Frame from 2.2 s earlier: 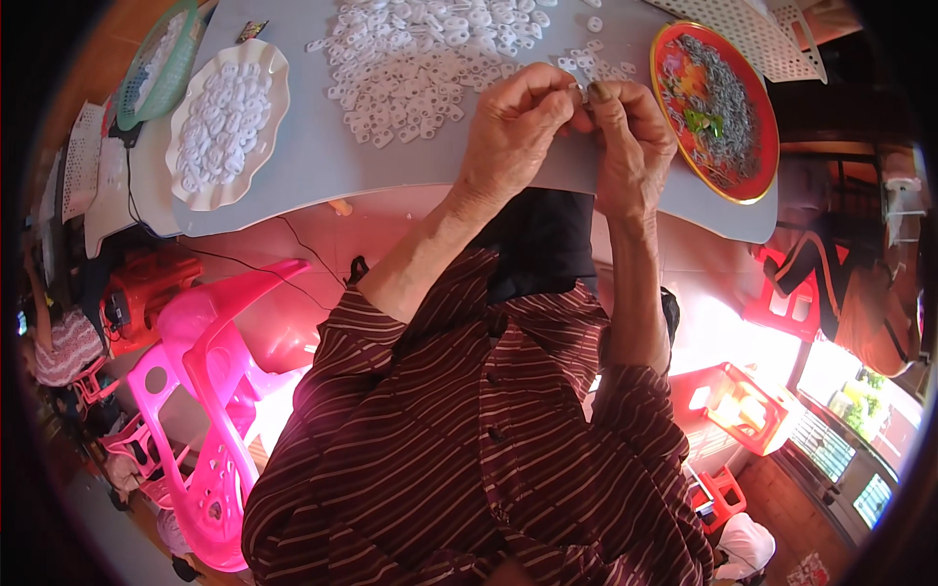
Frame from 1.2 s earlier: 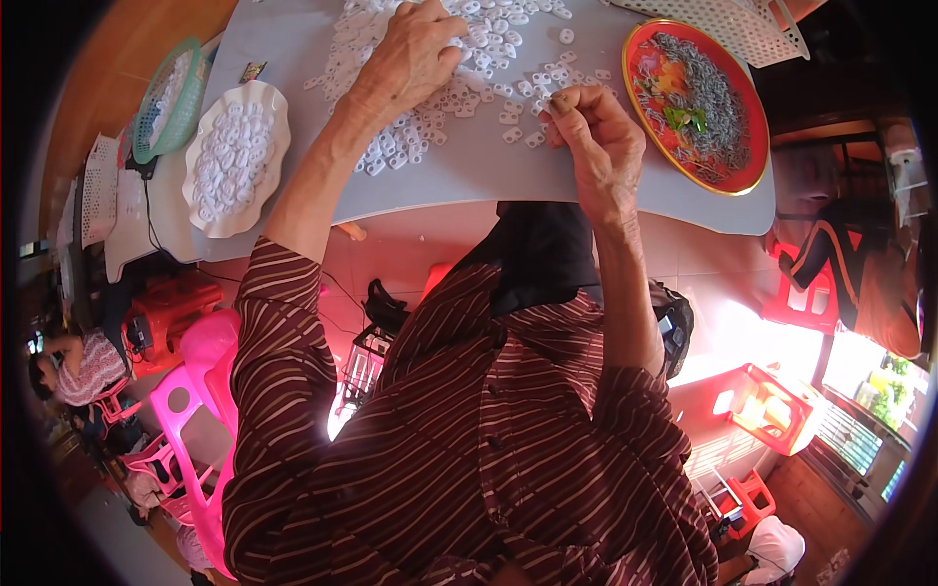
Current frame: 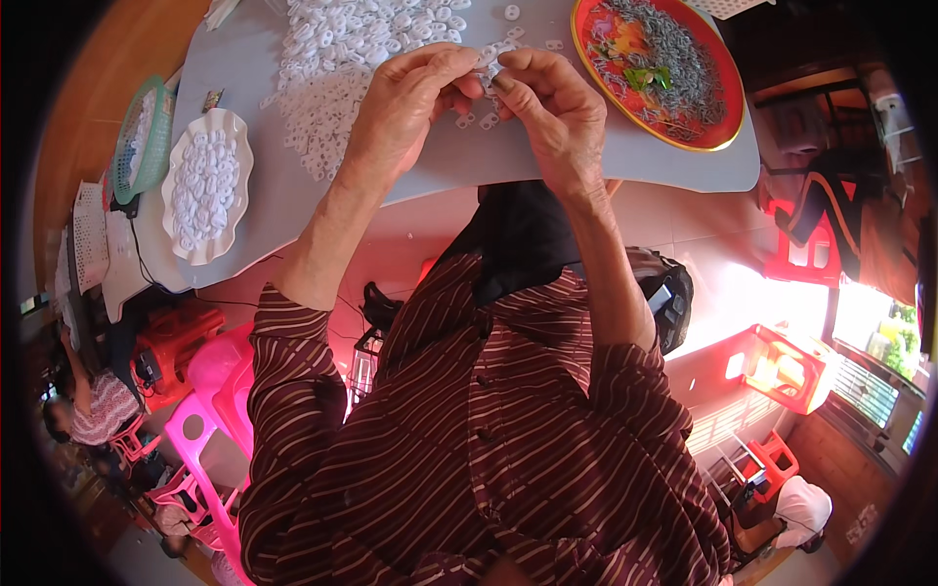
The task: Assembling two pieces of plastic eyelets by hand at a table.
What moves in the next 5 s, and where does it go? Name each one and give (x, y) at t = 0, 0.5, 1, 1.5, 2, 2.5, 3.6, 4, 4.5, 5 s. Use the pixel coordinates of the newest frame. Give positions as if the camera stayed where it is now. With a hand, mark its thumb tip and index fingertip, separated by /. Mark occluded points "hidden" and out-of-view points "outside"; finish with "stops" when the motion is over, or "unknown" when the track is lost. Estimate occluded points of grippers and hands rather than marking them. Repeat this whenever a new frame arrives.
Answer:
oval white plastic eyelet cap: (485, 60) (491, 65) (491, 66) (495, 79) (498, 79) (500, 84) hidden hidden hidden hidden
flat white plastic eyelet plate: hidden hidden hidden hidden hidden hidden hidden (466, 17) (439, 42) (435, 56)
left hand: (466, 56)/(481, 64) (479, 64)/(479, 83) (476, 62)/(474, 81) (477, 71)/(470, 83) (483, 68)/(478, 76) (481, 77)/(481, 91) (440, 66)/(460, 77) (412, 68)/(439, 76) (425, 60)/(448, 68) (438, 65)/(445, 61)
right hand: (502, 83)/(503, 64) (502, 85)/(509, 55) (495, 89)/(499, 57) (477, 103)/(490, 69) (484, 99)/(494, 71) (488, 99)/(497, 82) outside (480, 11)/(470, 4) (453, 35)/(446, 37) (456, 57)/(449, 50)

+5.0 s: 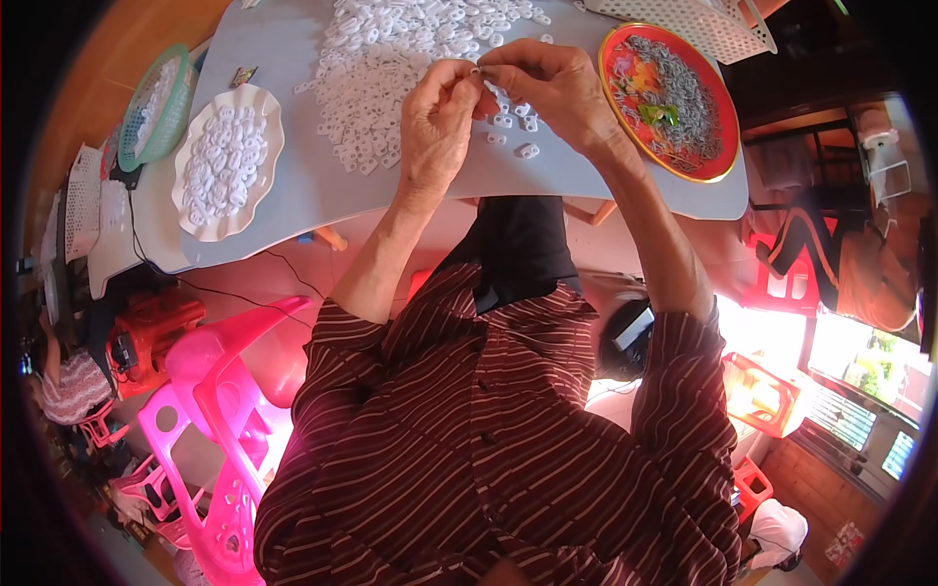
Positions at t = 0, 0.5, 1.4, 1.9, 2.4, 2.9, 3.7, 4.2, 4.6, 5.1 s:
flat white plastic eyelet plate: (476, 70) (490, 86) (497, 117) (497, 119) (500, 119) (505, 109) (505, 111) (513, 112) (509, 106) (500, 98)
left hand: (479, 79)/(484, 77) (477, 86)/(488, 91) (487, 112)/(495, 120) (489, 114)/(494, 124) (486, 116)/(490, 120) (499, 106)/(500, 112) (503, 114)/(502, 116) (511, 116)/(507, 115) (502, 111)/(502, 108) (500, 107)/(499, 106)
right hand: (496, 75)/(489, 67) (518, 68)/(517, 65) (632, 65)/(629, 57) (628, 51)/(622, 43) (617, 43)/(625, 39) (527, 93)/(518, 91) (524, 100)/(517, 86) (516, 98)/(512, 105) (517, 87)/(510, 91) (509, 92)/(509, 102)

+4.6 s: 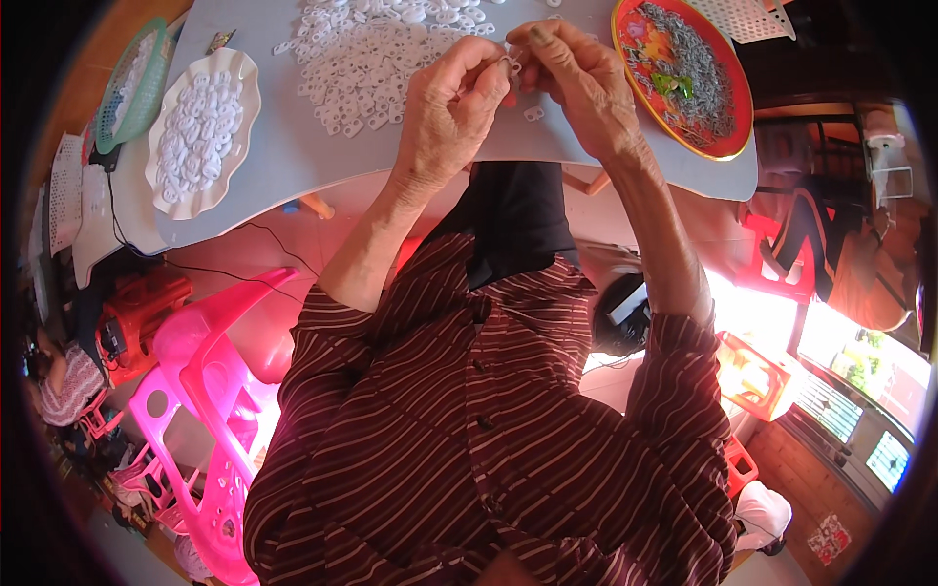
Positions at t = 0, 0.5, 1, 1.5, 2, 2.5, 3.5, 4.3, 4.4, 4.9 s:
flat white plastic eyelet plate: (511, 64) (501, 55) (516, 56) (516, 57) (525, 54) (525, 46) (517, 54) (519, 57) stops
oval white plastic eyelet cap: hidden hidden hidden (491, 12) (519, 28) (516, 29) (524, 39) (520, 46) (518, 48) (517, 54)
left hand: (503, 69)/(503, 67) (501, 65)/(500, 64) (438, 11)/outside (478, 13)/(481, 17) (511, 34)/(514, 50) (506, 32)/(495, 47) (514, 35)/(508, 43) (510, 42)/(504, 42) (509, 43)/(503, 43) (502, 45)/(496, 44)
right hand: (521, 44)/(513, 48) (513, 48)/(511, 60) (525, 56)/(520, 57) (525, 57)/(515, 50) (540, 52)/(535, 38) (538, 54)/(538, 35) (534, 56)/(530, 32) (519, 66)/(519, 35) (516, 69)/(516, 37) (508, 72)/(515, 51)

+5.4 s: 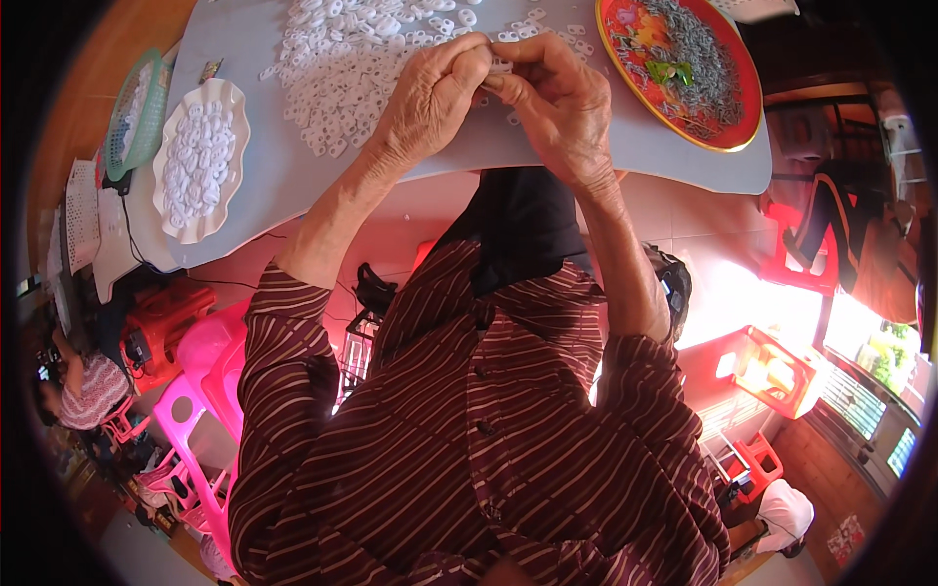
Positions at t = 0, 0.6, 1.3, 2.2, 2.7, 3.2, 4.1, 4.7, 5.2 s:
left hand: (482, 50)/(485, 63) (487, 41)/(482, 61) (475, 75)/(480, 89) (477, 89)/(476, 100) (472, 90)/(472, 100) (475, 93)/(479, 107) (480, 87)/(479, 96) (434, 37)/(447, 34) (436, 42)/(454, 47)
right hand: (493, 75)/(498, 58) (507, 59)/(499, 48) outside outside (671, 14)/(673, 8) outside (486, 25)/(488, 22) (464, 23)/(454, 32) (469, 35)/(462, 39)

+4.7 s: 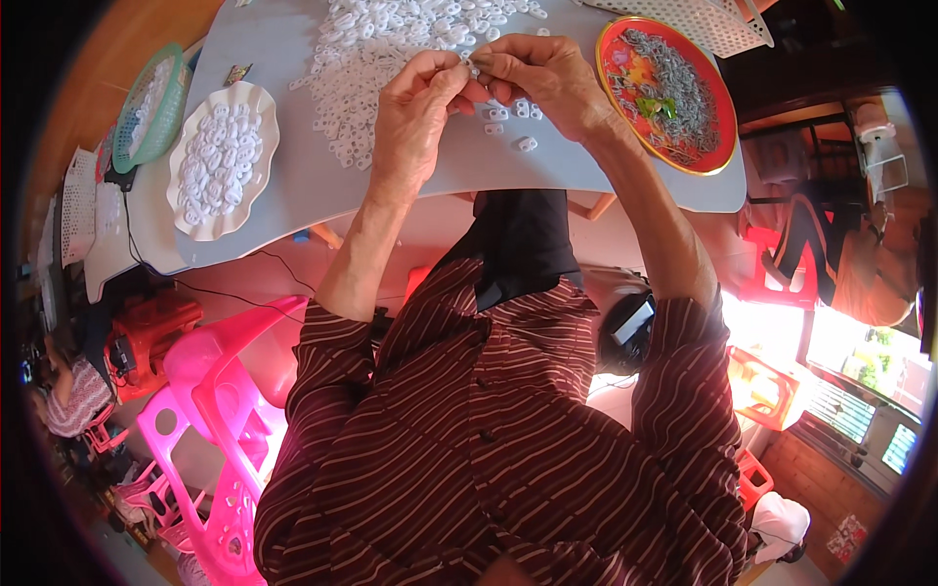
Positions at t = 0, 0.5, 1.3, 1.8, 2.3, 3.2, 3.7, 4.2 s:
flat white plastic eyelet plate: (472, 67) (476, 73) (479, 85) (473, 103) (478, 106) (474, 114) stops
left hand: (459, 70)/(469, 68) (462, 74)/(475, 80) (474, 90)/(483, 98) (468, 107)/(475, 116) (474, 111)/(480, 119) (464, 115)/(471, 118) (475, 112)/(481, 118) (470, 115)/(472, 119)
right hand: (484, 59)/(472, 66) (489, 70)/(481, 73) (500, 69)/(493, 71) (490, 42)/(486, 38) (516, 33)/(511, 30) (629, 37)/(624, 31) (627, 51)/(628, 43) (555, 54)/(550, 51)

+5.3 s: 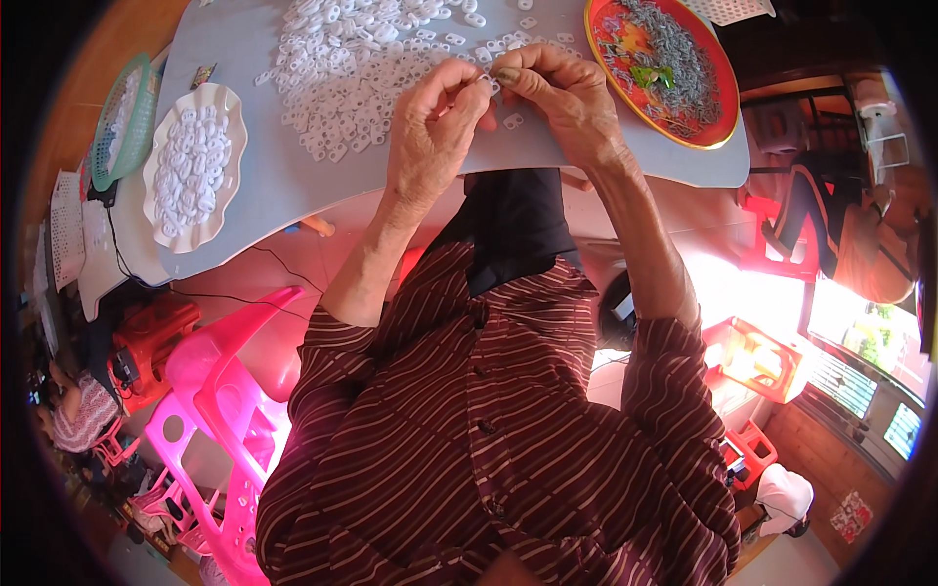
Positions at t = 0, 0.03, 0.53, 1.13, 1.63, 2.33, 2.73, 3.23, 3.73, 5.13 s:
flat white plastic eyelet plate: (490, 84) (490, 84) (491, 90) (489, 89) (489, 88) (488, 78) (504, 70) (521, 63) (512, 65) (504, 69)
oval white plastic eyelet cap: hidden hidden hidden hidden hidden hidden hidden (486, 32) (481, 58) (507, 53)
left hand: (485, 85)/(486, 90) (485, 86)/(486, 89) (488, 89)/(486, 95) (495, 97)/(493, 97) (487, 93)/(488, 98) (482, 82)/(483, 82) (463, 20)/(477, 2) (476, 44)/(479, 32) (470, 61)/(472, 55) (494, 56)/(483, 73)
right hand: (506, 75)/(497, 71) (506, 75)/(497, 70) (506, 78)/(501, 56) (500, 76)/(498, 86) (503, 71)/(495, 81) (501, 77)/(493, 78) (514, 67)/(508, 71) (530, 64)/(517, 61) (518, 67)/(508, 65) (518, 71)/(519, 44)

